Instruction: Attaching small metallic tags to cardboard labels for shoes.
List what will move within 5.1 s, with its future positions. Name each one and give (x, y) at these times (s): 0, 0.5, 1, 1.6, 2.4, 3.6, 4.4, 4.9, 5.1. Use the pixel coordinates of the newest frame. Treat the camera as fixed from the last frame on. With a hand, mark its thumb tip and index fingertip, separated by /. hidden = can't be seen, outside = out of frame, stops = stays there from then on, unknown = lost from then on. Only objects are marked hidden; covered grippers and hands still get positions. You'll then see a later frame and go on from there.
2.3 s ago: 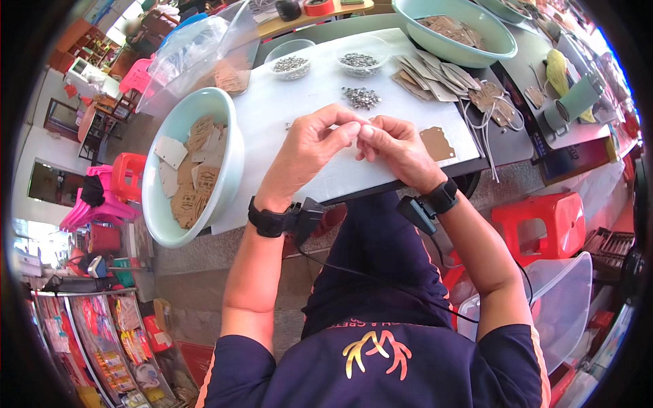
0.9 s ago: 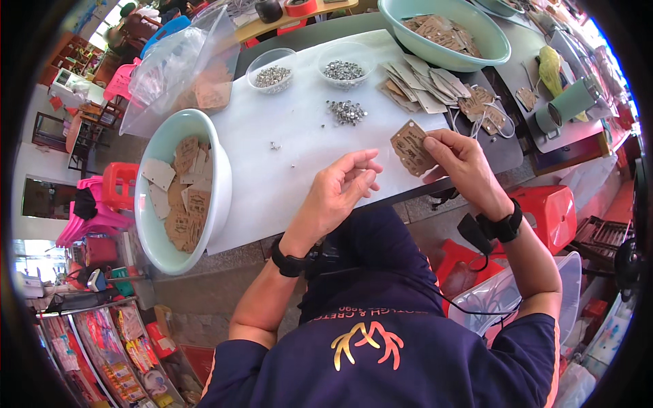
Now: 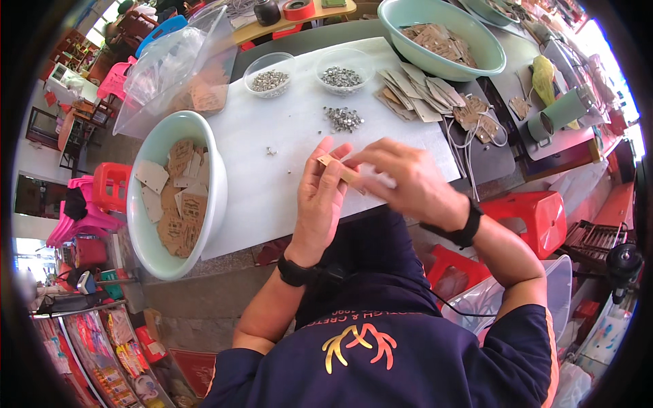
brown printed cardboard label: (342, 171) (343, 173) (344, 171) (336, 179) (335, 187) (377, 154) (363, 175) (356, 177) (356, 178)
grey-white backing card with holes: hidden (442, 94) (451, 90) (362, 149) (337, 167) (339, 166) (340, 182) hidden hidden
left hand: (331, 162)/(331, 139) (325, 160)/(332, 136) (325, 161)/(341, 143) (322, 169)/(337, 142) (313, 172)/(321, 136) (320, 166)/(330, 158) (335, 178)/(343, 153) (342, 181)/(347, 155) (343, 183)/(349, 157)
right hand: (368, 177)/(366, 159) (436, 121)/(441, 120) (473, 101)/(470, 101) (395, 155)/(393, 160) (376, 185)/(378, 176) (409, 156)/(405, 156) (384, 156)/(381, 143) (378, 156)/(377, 141) (379, 157)/(378, 141)

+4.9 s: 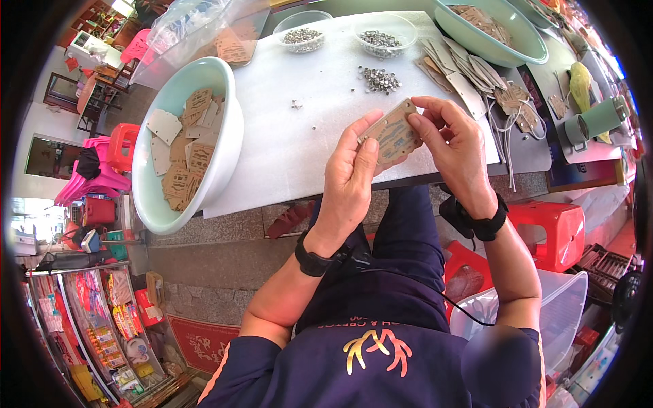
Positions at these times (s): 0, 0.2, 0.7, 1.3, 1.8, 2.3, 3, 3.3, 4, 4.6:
brown printed cardboard label: (391, 136) (390, 137) (391, 149) (388, 138) (397, 152) (410, 144) (395, 146) (387, 148) (398, 160) (379, 154)
grey-white backing card with holes: hidden hidden hidden hidden hidden (386, 147) (354, 135) (348, 135) (377, 157) (344, 140)
left hand: (374, 139)/(382, 113) (375, 142)/(383, 116) (369, 144)/(382, 123) (368, 141)/(369, 121) (371, 158)/(374, 160) (374, 145)/(384, 139) (366, 143)/(374, 133) (356, 145)/(368, 132) (349, 149)/(370, 140) (337, 151)/(348, 138)
right hand: (415, 120)/(415, 104) (416, 122)/(417, 105) (413, 133)/(411, 117) (406, 141)/(405, 143) (425, 120)/(411, 121) (433, 121)/(417, 125) (432, 133)/(422, 139) (422, 135)/(414, 140) (412, 139)/(387, 141) (419, 135)/(401, 142)

